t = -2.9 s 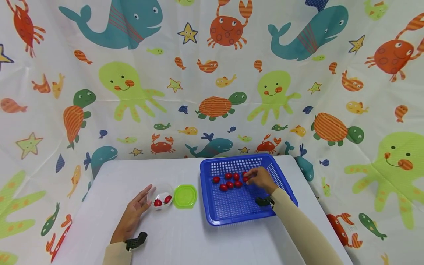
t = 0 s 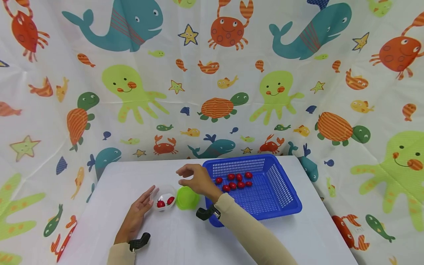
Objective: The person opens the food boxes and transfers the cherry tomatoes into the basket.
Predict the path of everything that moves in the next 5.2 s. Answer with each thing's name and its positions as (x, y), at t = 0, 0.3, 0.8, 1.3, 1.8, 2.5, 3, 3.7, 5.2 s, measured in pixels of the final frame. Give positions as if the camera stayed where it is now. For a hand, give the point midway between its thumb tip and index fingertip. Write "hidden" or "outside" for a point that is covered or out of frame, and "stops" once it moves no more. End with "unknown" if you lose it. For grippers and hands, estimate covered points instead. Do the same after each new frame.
right hand: (173, 178) (166, 183) (159, 191) (157, 197) (152, 203) (154, 202) (154, 203) (154, 206) (156, 199)

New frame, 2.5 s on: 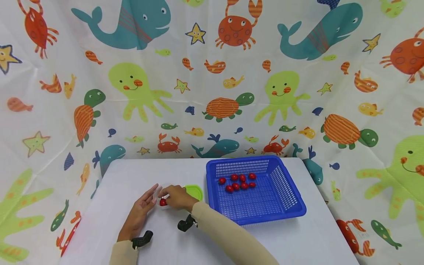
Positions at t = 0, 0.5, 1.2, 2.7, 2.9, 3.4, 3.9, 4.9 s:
red cherry tomato: (163, 202) (163, 202) (163, 203) (167, 195) (169, 193) (175, 185) (184, 177) (199, 173)
right hand: (157, 200) (157, 202) (157, 204) (159, 198) (161, 195) (168, 185) (178, 178) (194, 174)

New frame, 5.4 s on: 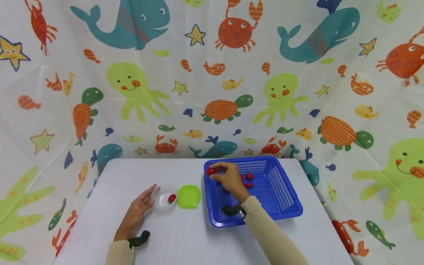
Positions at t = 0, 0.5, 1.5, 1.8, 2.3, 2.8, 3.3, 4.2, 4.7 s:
red cherry tomato: (211, 172) (220, 171) (228, 183) (227, 184) stops
left hand: (151, 192) (151, 189) (151, 197) (151, 198) (151, 199) (152, 199) (156, 202) (162, 203) (164, 203)
right hand: (206, 173) (217, 172) (224, 184) (223, 185) (226, 181) (218, 172) (198, 175) (171, 188) (168, 194)

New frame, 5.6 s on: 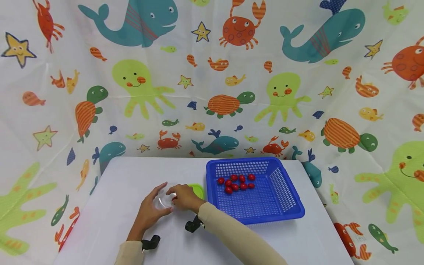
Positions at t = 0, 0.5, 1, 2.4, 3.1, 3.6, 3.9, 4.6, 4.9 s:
red cherry tomato: (169, 200) (166, 201) (166, 199) (178, 181) (197, 174) (214, 172) (220, 173) (241, 171) (249, 172)
right hand: (165, 200) (161, 202) (160, 201) (172, 183) (193, 176) (210, 174) (217, 174) (238, 173) (245, 173)

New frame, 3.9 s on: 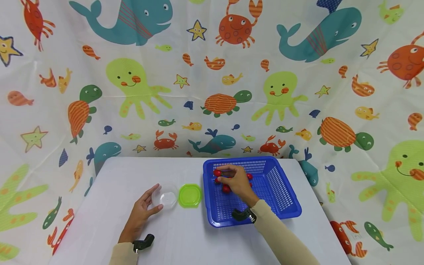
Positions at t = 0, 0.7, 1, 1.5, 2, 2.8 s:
red cherry tomato: (217, 173) (238, 171) (246, 171) (253, 175) (254, 179) (255, 181)
right hand: (214, 174) (235, 173) (243, 173) (250, 176) (252, 181) (251, 181)

